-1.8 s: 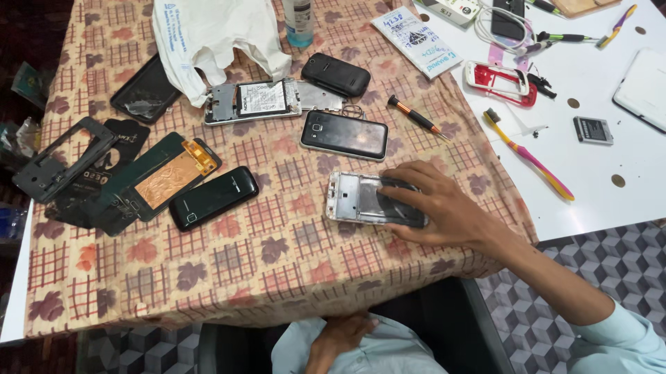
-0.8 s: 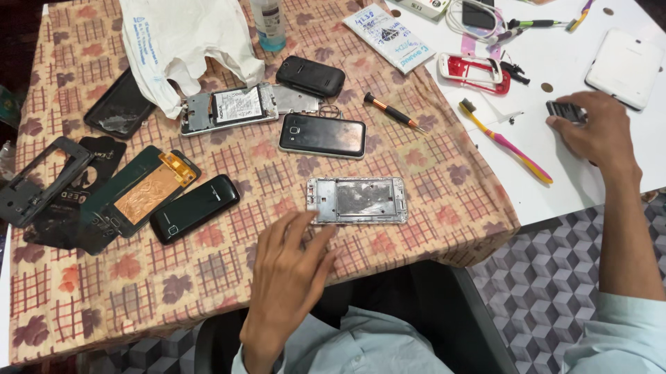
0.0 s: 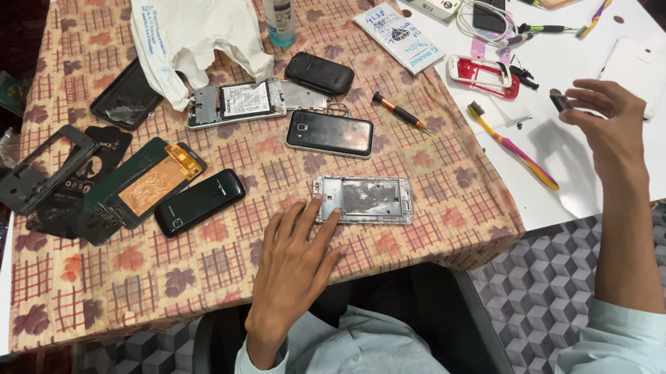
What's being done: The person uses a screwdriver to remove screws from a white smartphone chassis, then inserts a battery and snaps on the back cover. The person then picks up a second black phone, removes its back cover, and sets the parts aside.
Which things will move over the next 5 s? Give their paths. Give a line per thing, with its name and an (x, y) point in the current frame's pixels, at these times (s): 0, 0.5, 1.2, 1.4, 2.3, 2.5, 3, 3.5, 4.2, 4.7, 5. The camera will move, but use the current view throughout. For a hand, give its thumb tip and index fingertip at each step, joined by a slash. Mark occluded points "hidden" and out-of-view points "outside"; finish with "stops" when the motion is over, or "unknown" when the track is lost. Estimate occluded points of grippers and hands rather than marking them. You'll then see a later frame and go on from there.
white smartphone chassis: (362, 199) (363, 201) (357, 201) (361, 202) (359, 209) (354, 209) (352, 208) (352, 211) (353, 213) (344, 210) (346, 210)
small black and silver phone battery: (560, 102) (436, 169) (381, 211) (395, 206) (543, 125) (536, 131) stops
orange and black screwdriver: (403, 113) (403, 113) (403, 113) (403, 113) (403, 113) (403, 113) (396, 111) (389, 112) (362, 181) (313, 199) (317, 200)
left hand: (341, 249)/(335, 210) (339, 250)/(333, 212) (338, 251)/(332, 213) (338, 252)/(332, 214) (316, 244)/(317, 231) (306, 246)/(313, 226) (300, 249)/(309, 224) (292, 248)/(302, 213) (319, 242)/(306, 203) (312, 240)/(306, 204) (310, 240)/(306, 204)
right hand: (564, 120)/(577, 90) (446, 193)/(431, 148) (393, 232)/(368, 195) (401, 227)/(385, 183) (537, 136)/(555, 119) (516, 132)/(534, 112) (422, 129)/(416, 110) (403, 128)/(399, 110) (375, 202)/(383, 138) (338, 217)/(344, 175) (341, 215)/(350, 178)

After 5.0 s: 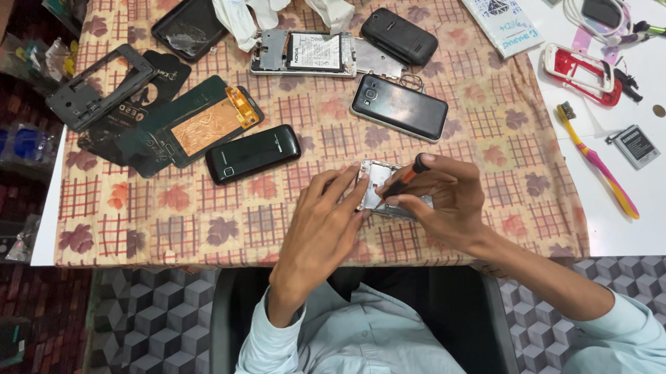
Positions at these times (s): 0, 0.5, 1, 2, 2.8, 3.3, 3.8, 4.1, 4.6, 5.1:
white smartphone chassis: (403, 191) (405, 192) (410, 195) (413, 194) (411, 192) (413, 197) (413, 192) (414, 183) (412, 173) (418, 177)
orange and black screwdriver: (402, 181) (401, 185) (388, 202) (401, 195) (394, 201) (544, 123) (464, 186) (467, 193) (489, 146) (524, 172)
left hand: (362, 216)/(365, 177) (361, 216)/(365, 178) (360, 217)/(366, 179) (356, 217)/(365, 178) (357, 216)/(365, 177) (373, 221)/(365, 180) (367, 212)/(364, 187) (366, 205)/(367, 179) (365, 159)/(361, 144) (366, 164)/(359, 125)
right hand: (397, 196)/(425, 159) (394, 202)/(417, 169) (378, 230)/(402, 194) (376, 216)/(406, 175) (368, 212)/(398, 183) (514, 137)/(569, 84) (444, 237)/(446, 171) (454, 208)/(450, 181) (459, 145)/(469, 165) (462, 176)/(463, 179)

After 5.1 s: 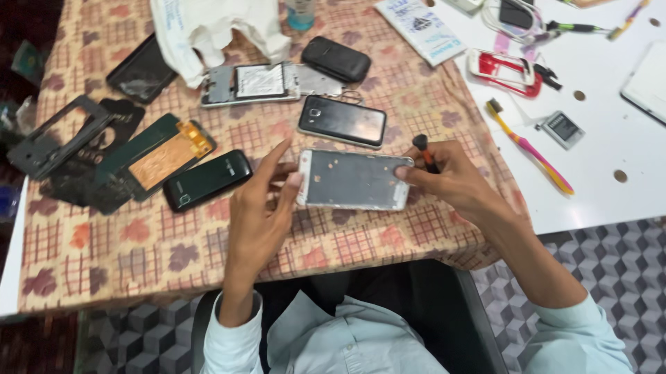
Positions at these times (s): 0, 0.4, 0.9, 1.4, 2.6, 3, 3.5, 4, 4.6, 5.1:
white smartphone chassis: (355, 180) (347, 186) (344, 195) stops
orange and black screwdriver: (430, 161) (422, 193) (416, 220) (414, 224) (420, 187) (424, 180) (423, 179) (415, 184) (436, 164) (419, 191)
left hand: (301, 173)/(290, 138) (303, 197)/(301, 160) (294, 222)/(305, 185) (317, 227)/(306, 180) stops
right hand: (397, 173)/(401, 177) (406, 181)/(394, 178) (412, 212)/(394, 198) (412, 219)/(395, 204) (405, 192)/(390, 174) (410, 182)/(390, 172) (414, 180)/(391, 170) (405, 184)/(387, 176) (423, 164)/(407, 165) (402, 208)/(396, 170)

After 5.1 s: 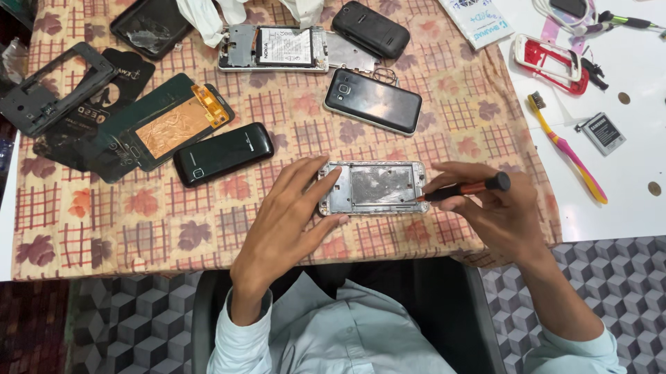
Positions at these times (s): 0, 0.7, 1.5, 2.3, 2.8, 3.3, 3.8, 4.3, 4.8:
orange and black screwdriver: (461, 189) (480, 169) (429, 184) (402, 205) (410, 216) (404, 204) (392, 179) stops
left hand: (344, 219)/(335, 167) (339, 218)/(336, 164) (334, 218)/(333, 165) (329, 215)/(332, 165) (329, 220)/(333, 167) stops
right hand: (440, 205)/(438, 163) (464, 178)/(519, 140) (427, 191)/(463, 157) (408, 211)/(440, 173) (412, 221)/(397, 206) (404, 213)/(441, 167) (392, 180)/(418, 146) (391, 188)/(417, 158) (390, 188)/(419, 157)

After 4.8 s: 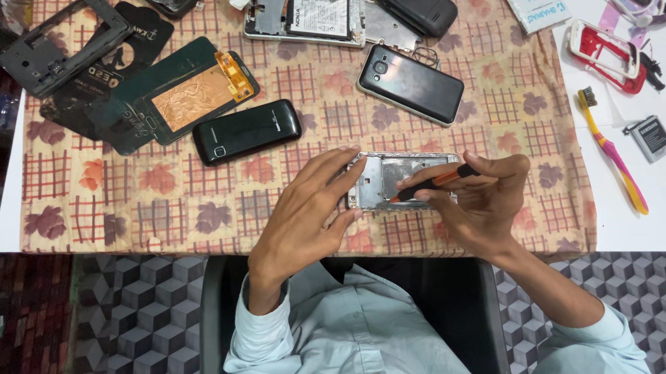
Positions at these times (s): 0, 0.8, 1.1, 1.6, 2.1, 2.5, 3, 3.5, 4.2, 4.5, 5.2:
white smartphone chassis: (404, 181) (407, 186) (416, 189) (433, 183) (431, 179) (429, 177) (434, 175) (504, 125) (547, 39) (528, 41) (516, 46)
orange and black screwdriver: (428, 184) (442, 188) (526, 169) (436, 174) (423, 166) (422, 165) (435, 164) (510, 119) (562, 19) (543, 29) (554, 33)
left hand: (357, 217)/(360, 160) (355, 217)/(359, 158) (355, 217)/(361, 159) (365, 213)/(364, 158) (366, 212)/(362, 155) (366, 211)/(362, 155) (368, 211)/(363, 147) (372, 215)/(359, 130) (371, 209)/(362, 135) stops
right hand: (425, 188)/(467, 160) (436, 193)/(483, 163) (521, 174)/(574, 137) (448, 187)/(436, 151) (415, 223)/(408, 147) (413, 207)/(402, 138) (418, 202)/(411, 135) (470, 158)/(487, 95) (515, 58)/(554, 24) (496, 54)/(536, 38) (514, 54)/(544, 29)

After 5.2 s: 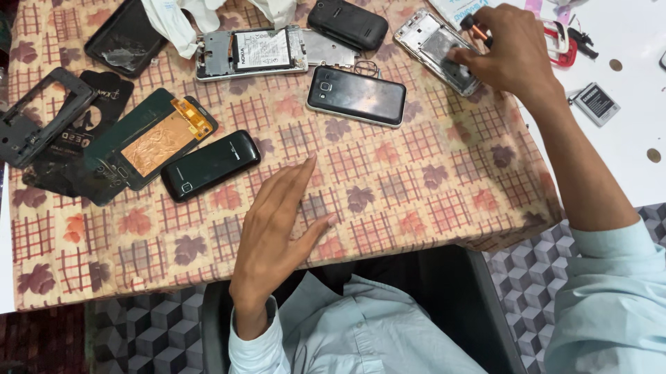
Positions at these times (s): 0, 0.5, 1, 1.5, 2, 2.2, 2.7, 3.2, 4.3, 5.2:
orange and black screwdriver: (481, 34) (440, 77) (411, 73) (429, 88) stops
glossy black bar phone: (210, 165) (210, 165) (210, 165) (210, 165) (210, 165) (210, 165) (210, 165) (206, 169) (268, 238) (305, 225)
left hand: (331, 219)/(311, 155) (327, 221)/(311, 164) (326, 223)/(310, 168) (325, 222)/(309, 171) (320, 224)/(305, 172) (320, 226)/(306, 175) (301, 216)/(298, 205) (283, 222)/(274, 221) (228, 274)/(231, 206) (306, 249)/(267, 199)
right hand: (450, 58)/(471, 32) (432, 86)/(425, 62) (400, 77)/(401, 53) (434, 41)/(441, 16) (305, 92)/(289, 59) (264, 122)/(240, 88) (285, 189)/(260, 173) (228, 198)/(192, 162) (286, 275)/(263, 236) (324, 252)/(306, 217)

